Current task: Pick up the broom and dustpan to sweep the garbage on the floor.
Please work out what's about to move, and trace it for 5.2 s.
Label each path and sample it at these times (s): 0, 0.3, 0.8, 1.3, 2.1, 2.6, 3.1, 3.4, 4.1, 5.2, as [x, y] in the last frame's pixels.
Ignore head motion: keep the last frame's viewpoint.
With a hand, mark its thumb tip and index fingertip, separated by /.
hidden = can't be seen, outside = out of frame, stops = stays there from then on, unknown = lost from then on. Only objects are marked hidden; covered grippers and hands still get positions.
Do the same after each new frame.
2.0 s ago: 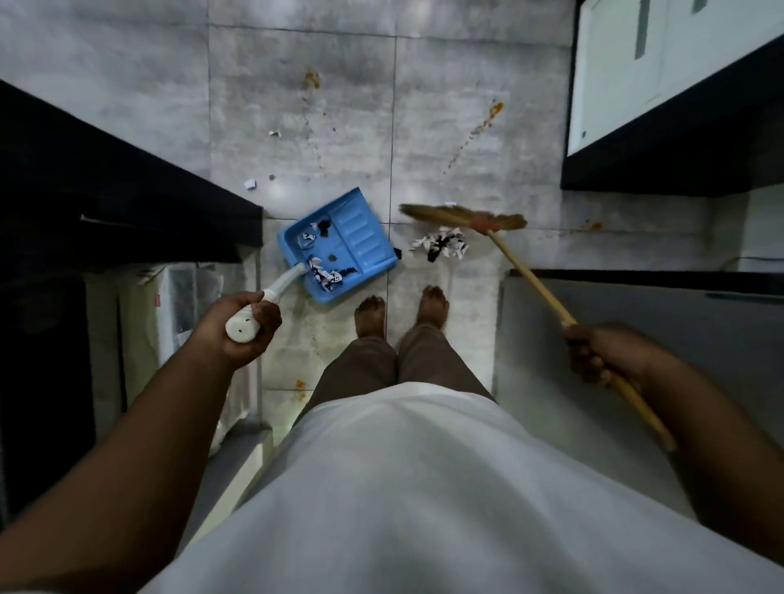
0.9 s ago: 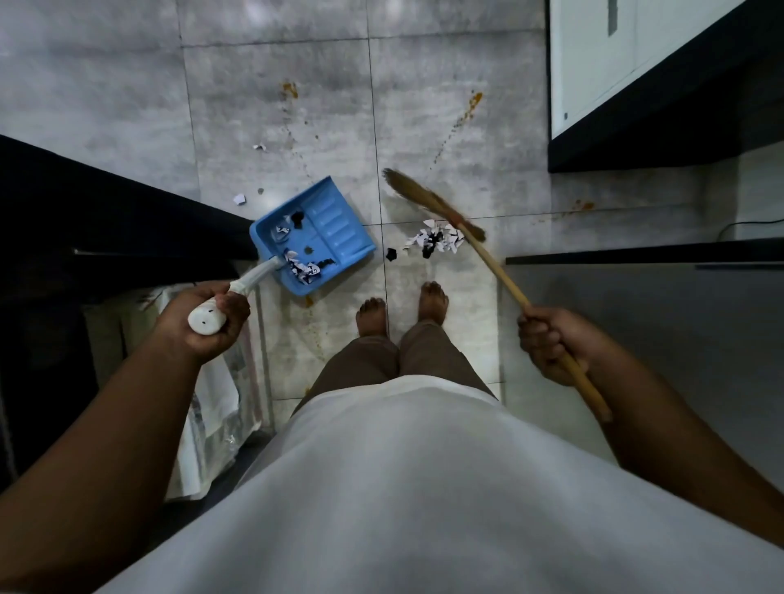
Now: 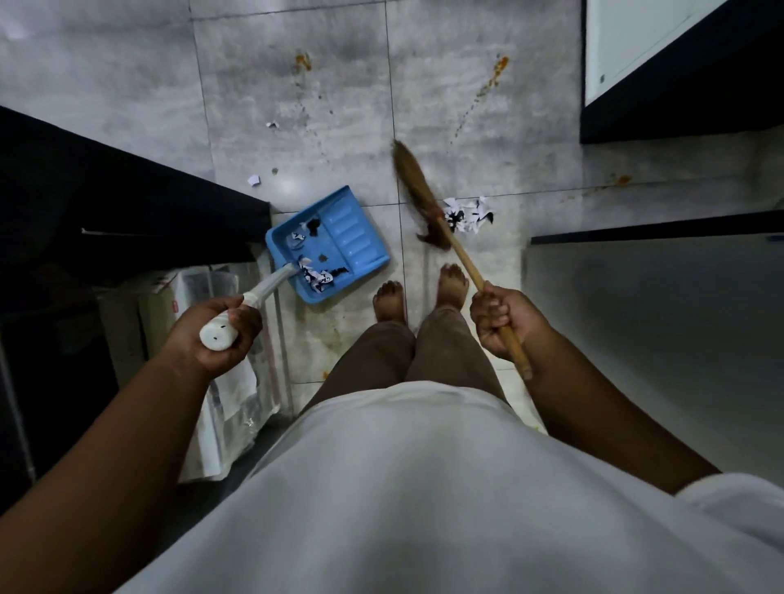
blue dustpan with white handle: [327, 245] [352, 225] [394, 211] [405, 211] [390, 226] [382, 234] [376, 231] [362, 235] [352, 242] [276, 196]
straw broom with wooden handle: [461, 251] [499, 253] [562, 246] [535, 260] [519, 267] [499, 274] [524, 258] [498, 263] [476, 244] [377, 82]
left hand: [246, 301]/[261, 301] [269, 277]/[284, 280] [323, 233]/[331, 241] [375, 230]/[388, 247] unknown
right hand: [481, 286]/[490, 296] [529, 296]/[538, 312] [581, 303]/[585, 317] [538, 306]/[545, 316] [550, 314]/[558, 329] [515, 311]/[528, 321] [556, 301]/[567, 316] [516, 300]/[526, 309] [496, 277]/[504, 281] [454, 107]/[464, 111]

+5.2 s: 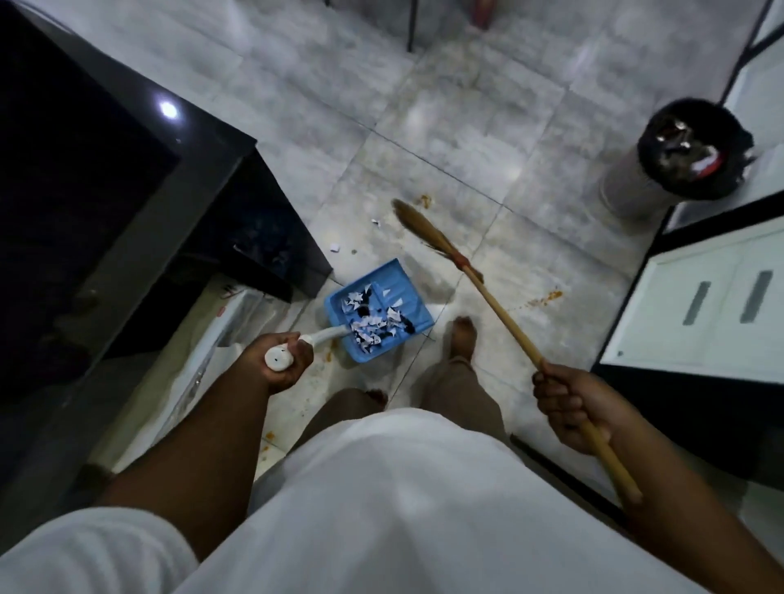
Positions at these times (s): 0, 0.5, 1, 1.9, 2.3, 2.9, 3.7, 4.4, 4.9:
blue dustpan with white handle: [376, 312] [400, 275] [393, 267] [374, 277] [374, 288] [370, 320] [317, 479] outside outside
straw broom with wooden handle: [499, 311] [477, 160] [453, 160] [411, 191] [467, 204] [457, 238] [368, 362] [256, 564] outside
left hand: [302, 339]/[315, 351] [371, 330]/[380, 336] [381, 311]/[388, 313] [384, 324]/[385, 324] [382, 330]/[386, 327] [370, 396]/[385, 388] [361, 582]/[367, 552] outside outside
right hand: [537, 359]/[545, 372] [506, 185]/[517, 181] [483, 183]/[490, 176] [438, 201]/[442, 197] [527, 207]/[543, 203] [499, 245]/[511, 242] [411, 345]/[419, 347] [281, 512]/[289, 520] outside

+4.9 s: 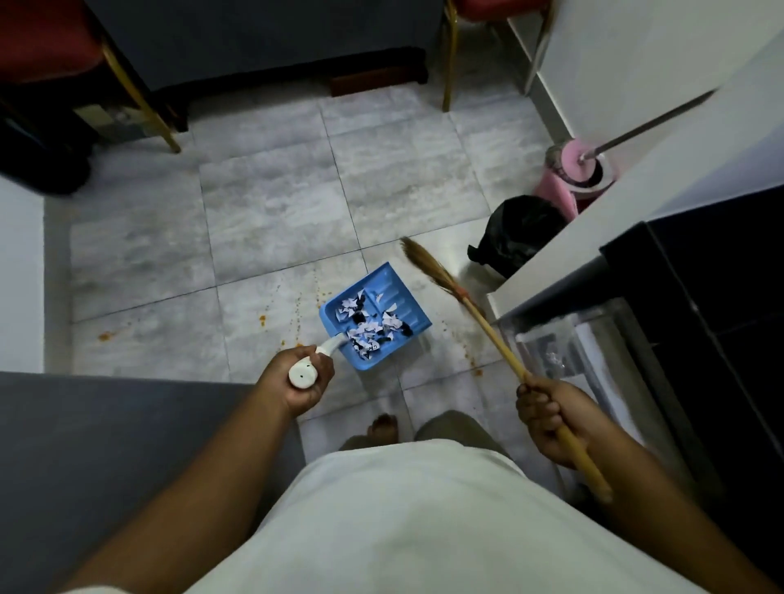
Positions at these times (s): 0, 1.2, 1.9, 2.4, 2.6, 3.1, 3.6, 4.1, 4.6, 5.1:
blue dustpan with white handle: [372, 317] [366, 48] outside outside outside outside outside [552, 7] [567, 2] [570, 2]
straw broom with wooden handle: [495, 337] [459, 29] outside outside outside outside [403, 19] [410, 51] [430, 46] [434, 45]
left hand: [317, 349]/[332, 354] [321, 67]/[336, 76] outside outside outside outside outside outside/[522, 1] outside outside
right hand: [520, 380]/[530, 391] [474, 57]/[478, 41] outside outside outside outside [367, 21]/[358, 1] [377, 49]/[370, 28] [400, 45]/[395, 23] [399, 40]/[394, 21]

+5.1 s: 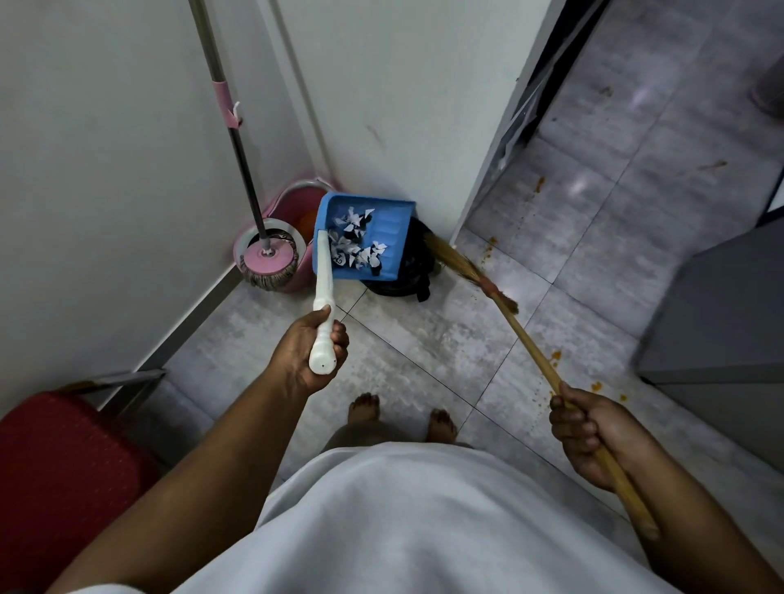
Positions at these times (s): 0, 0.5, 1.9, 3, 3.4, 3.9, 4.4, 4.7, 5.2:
blue dustpan with white handle: [358, 239] [371, 233] [363, 217] [561, 325] [741, 477] outside outside outside outside
straw broom with wooden handle: [529, 343] [533, 351] [540, 355] outside outside outside outside outside outside
left hand: [336, 312]/[341, 320] [362, 322]/[360, 324] [326, 340]/[324, 335] [475, 427]/[478, 426] [633, 533]/[627, 523] outside outside outside outside
right hand: [556, 387]/[559, 403] [560, 391]/[563, 408] [570, 398]/[571, 416] outside outside outside outside outside outside

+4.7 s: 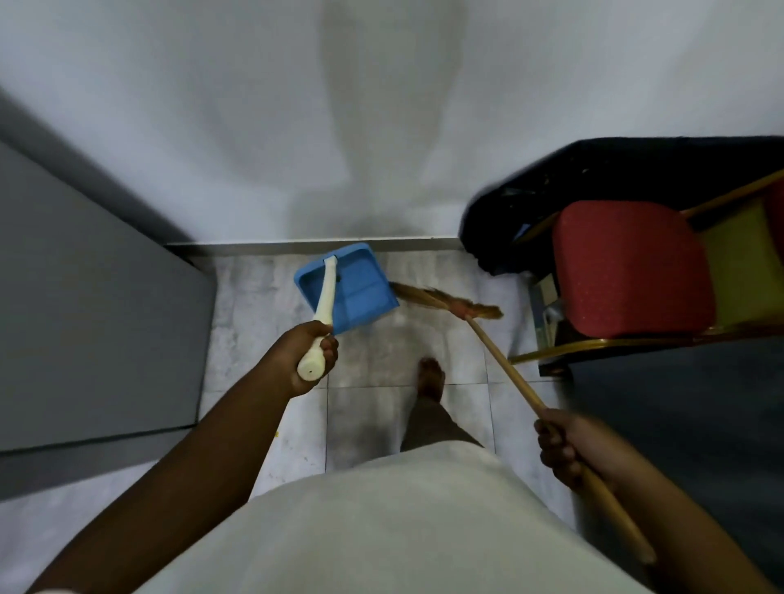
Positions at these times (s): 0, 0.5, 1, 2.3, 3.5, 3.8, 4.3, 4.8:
blue dustpan with white handle: [344, 289] [390, 240] [391, 231] [423, 213] [424, 215] [423, 214] [416, 225] [416, 225]
straw broom with wooden handle: [506, 365] [534, 292] [488, 271] [455, 206] [450, 174] [450, 168] [444, 183] [444, 183]
left hand: [332, 332]/[335, 334] [387, 239]/[390, 244] [399, 194]/[402, 208] [437, 128]/[432, 146] [441, 139]/[422, 144] [440, 139]/[422, 145] [395, 116]/[372, 120] [294, 76]/[245, 58]
right hand: [539, 414]/[546, 433] [580, 323]/[595, 330] [510, 287]/[505, 297] [464, 191]/[456, 197] [450, 134]/[454, 150] [447, 150]/[453, 166] [427, 111]/[438, 120] [338, 36]/outside

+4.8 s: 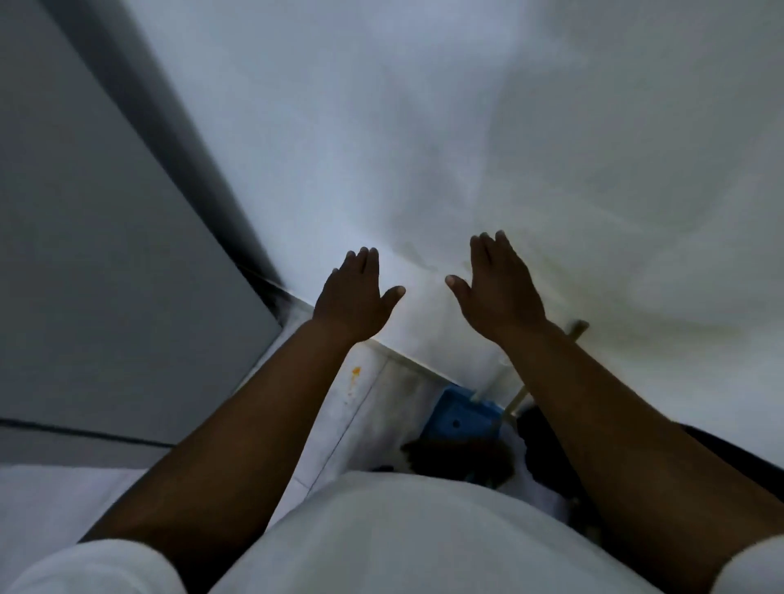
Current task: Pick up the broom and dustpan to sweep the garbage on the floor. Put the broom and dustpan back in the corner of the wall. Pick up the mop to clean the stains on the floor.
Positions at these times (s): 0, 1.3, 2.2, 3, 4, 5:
right hand: [453, 273]/[481, 236] outside unknown

